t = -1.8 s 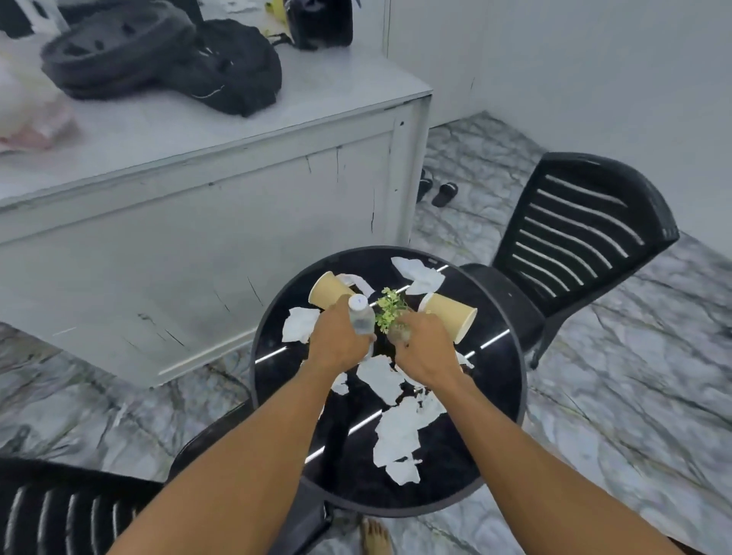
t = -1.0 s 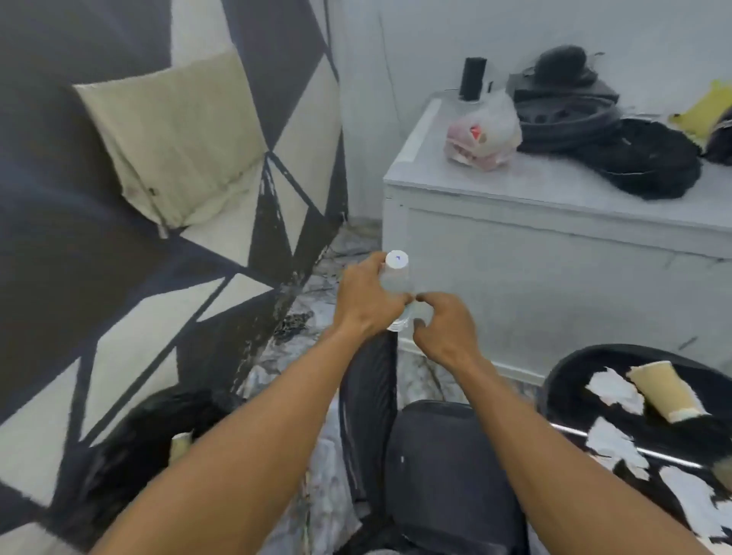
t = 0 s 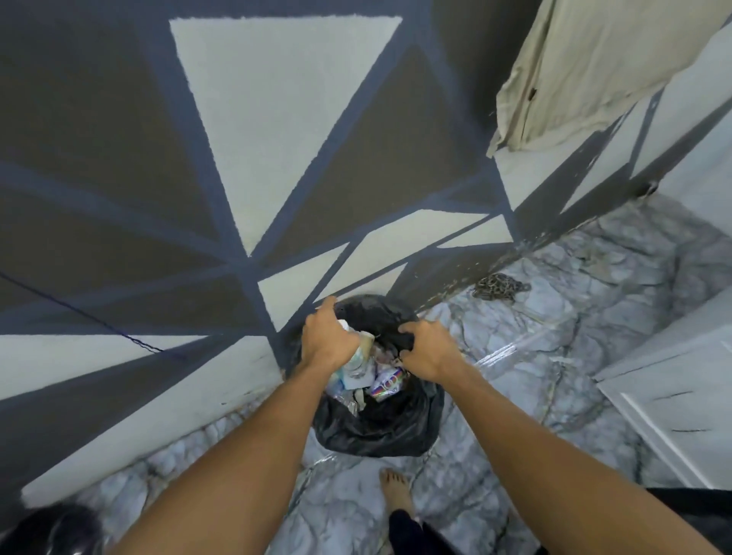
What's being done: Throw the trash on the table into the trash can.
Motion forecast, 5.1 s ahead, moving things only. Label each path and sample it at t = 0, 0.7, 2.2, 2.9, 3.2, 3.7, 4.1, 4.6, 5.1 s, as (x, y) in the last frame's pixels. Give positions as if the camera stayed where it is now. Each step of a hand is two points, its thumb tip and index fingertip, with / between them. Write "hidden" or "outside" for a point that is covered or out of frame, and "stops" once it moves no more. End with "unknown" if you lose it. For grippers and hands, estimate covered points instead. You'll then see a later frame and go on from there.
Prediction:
brown paper cup: hidden hidden outside outside outside (562, 379) (370, 347) (375, 387) (369, 408)
brown paper cup: hidden hidden outside hidden outside (709, 489) (429, 363) (415, 340) (384, 342)
left hand: (356, 334)/(337, 298) (509, 422)/(509, 360) outside unknown
right hand: (401, 352)/(401, 328) (524, 445)/(522, 405) unknown

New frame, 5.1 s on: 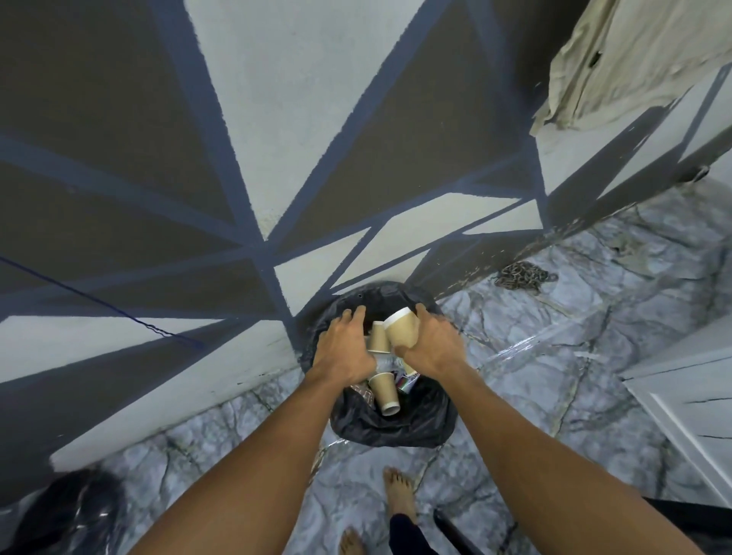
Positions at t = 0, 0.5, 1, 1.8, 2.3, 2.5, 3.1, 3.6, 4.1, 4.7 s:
brown paper cup: (404, 333) (402, 378) stops
bunch of torn white tissues: outside outside outside outside outside outside outside outside outside (514, 532)
left hand: (377, 355)/(360, 305) (408, 388)/(405, 327) outside outside outside outside outside outside outside (449, 546)/(473, 540)
right hand: (393, 348)/(419, 308) (458, 393)/(459, 374) outside unknown

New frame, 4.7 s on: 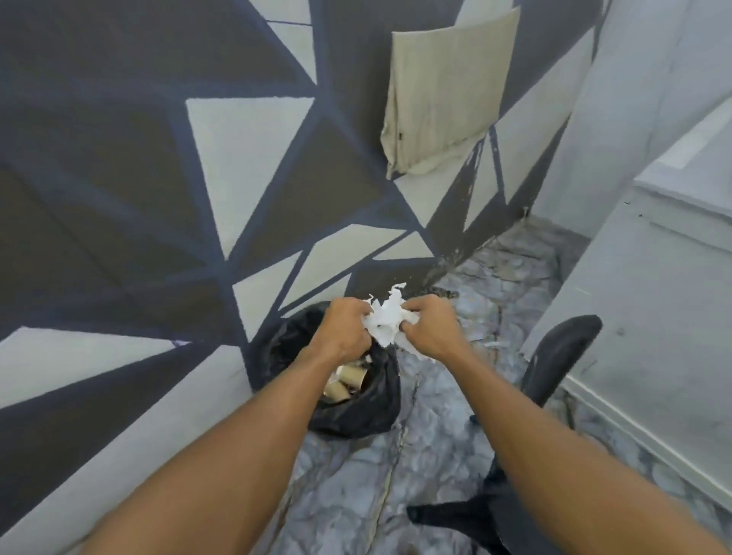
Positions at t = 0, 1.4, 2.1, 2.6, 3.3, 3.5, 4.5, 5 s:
bunch of torn white tissues: (389, 317) (345, 374) (346, 382) stops
left hand: (359, 334)/(372, 330) (323, 340)/(327, 334) (411, 331)/(413, 314) outside outside outside outside outside
right hand: (400, 326)/(401, 311) (352, 335)/(351, 330) (426, 328)/(425, 315) outside outside outside outside outside

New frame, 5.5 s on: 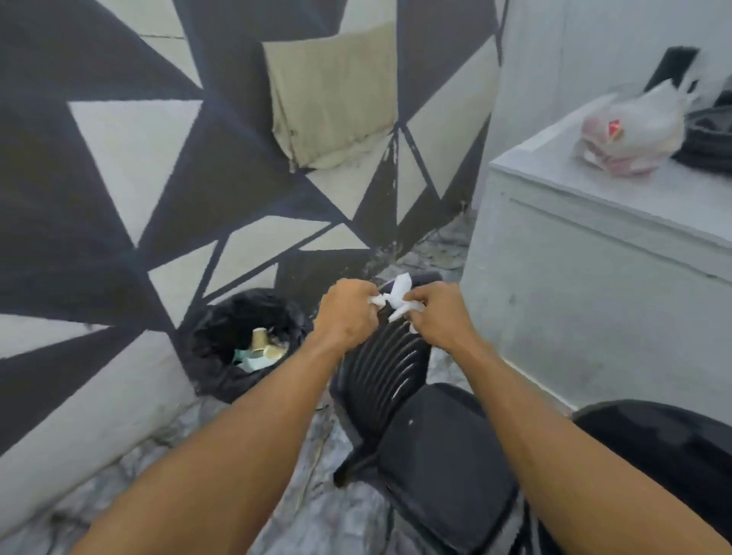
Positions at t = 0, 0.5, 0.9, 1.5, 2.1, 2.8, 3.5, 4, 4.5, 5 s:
crumpled white tissue: (375, 301) (156, 320) (185, 304) (220, 315) (209, 318) hidden hidden hidden hidden hidden
curved strip of white tissue: (381, 301) (165, 318) (193, 305) (224, 315) (210, 318) hidden hidden hidden hidden hidden
folded white tissue: (401, 296) (193, 310) (220, 301) (239, 319) (213, 318) hidden hidden hidden hidden hidden
left hand: (368, 308)/(374, 308) (151, 324)/(161, 318) (180, 309)/(186, 307) (217, 323)/(221, 316) (192, 305)/(197, 301) outside unknown
right hand: (414, 314)/(403, 302) (207, 318)/(198, 316) (225, 306)/(225, 302) (239, 320)/(242, 316) (208, 306)/(207, 304) outside unknown

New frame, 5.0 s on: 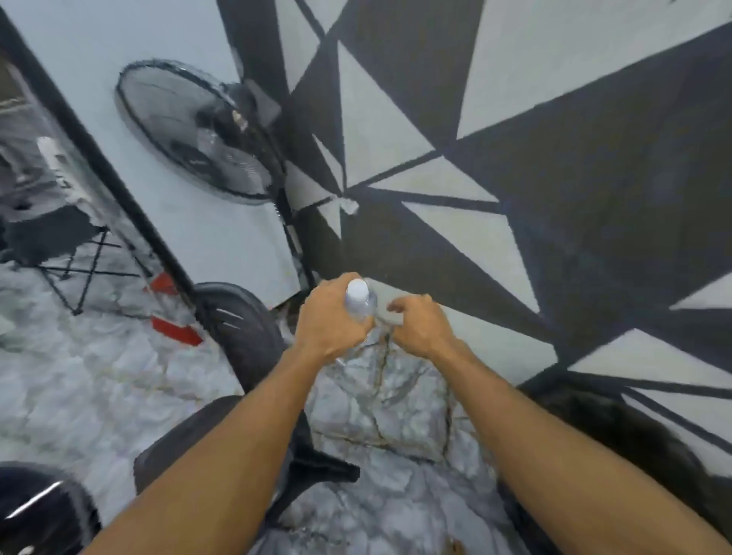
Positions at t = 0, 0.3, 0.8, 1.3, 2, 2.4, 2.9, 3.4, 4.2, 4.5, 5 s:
plastic bottle with blue label: (360, 302) (515, 332) (649, 421) (631, 438) stops
brown paper cup: outside outside outside outside outside outside outside outside (10, 380) (302, 271) (612, 346)
brown paper cup: outside outside outside outside outside outside outside outside (83, 365) (343, 278) (687, 366)
left hand: (375, 313)/(365, 297) (533, 347)/(531, 327) (686, 433)/(685, 395) (597, 361)/(595, 328) (246, 383)/(230, 358) outside outside outside (43, 404)/outside (309, 301)/(287, 250) (599, 369)/(603, 322)
right hand: (397, 330)/(388, 315) (553, 365)/(548, 349) (725, 479)/(716, 471) (629, 379)/(618, 366) (268, 378)/(253, 365) outside outside outside (115, 382)/(98, 358) (351, 304)/(347, 259) (646, 396)/(653, 372)

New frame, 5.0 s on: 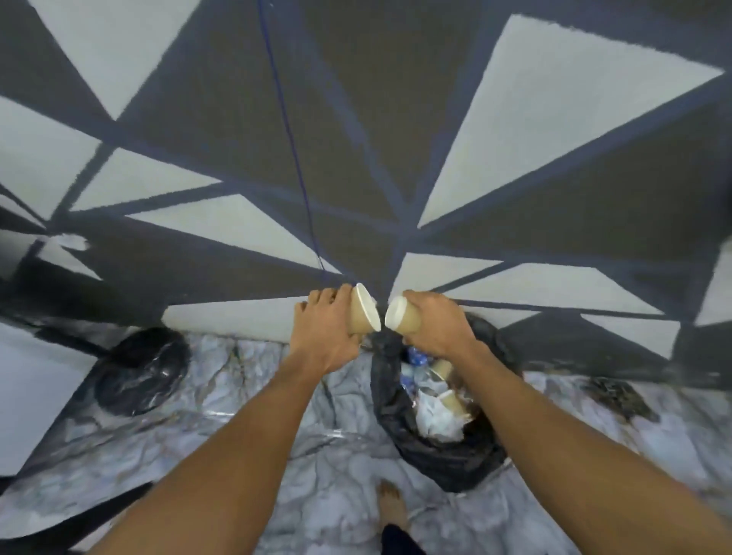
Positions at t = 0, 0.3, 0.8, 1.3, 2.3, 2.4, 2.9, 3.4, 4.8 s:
brown paper cup: (360, 310) (435, 332) (455, 336) (456, 384) hidden hidden hidden hidden hidden
brown paper cup: (404, 316) (475, 337) (497, 355) (497, 355) hidden hidden hidden hidden hidden
left hand: (361, 337)/(347, 286) (432, 354)/(426, 314) (451, 356)/(447, 316) (440, 355)/(437, 315) outside outside unknown
right hand: (406, 340)/(405, 312) (463, 370)/(463, 339) (487, 386)/(486, 357) (482, 364)/(478, 340) outside outside unknown

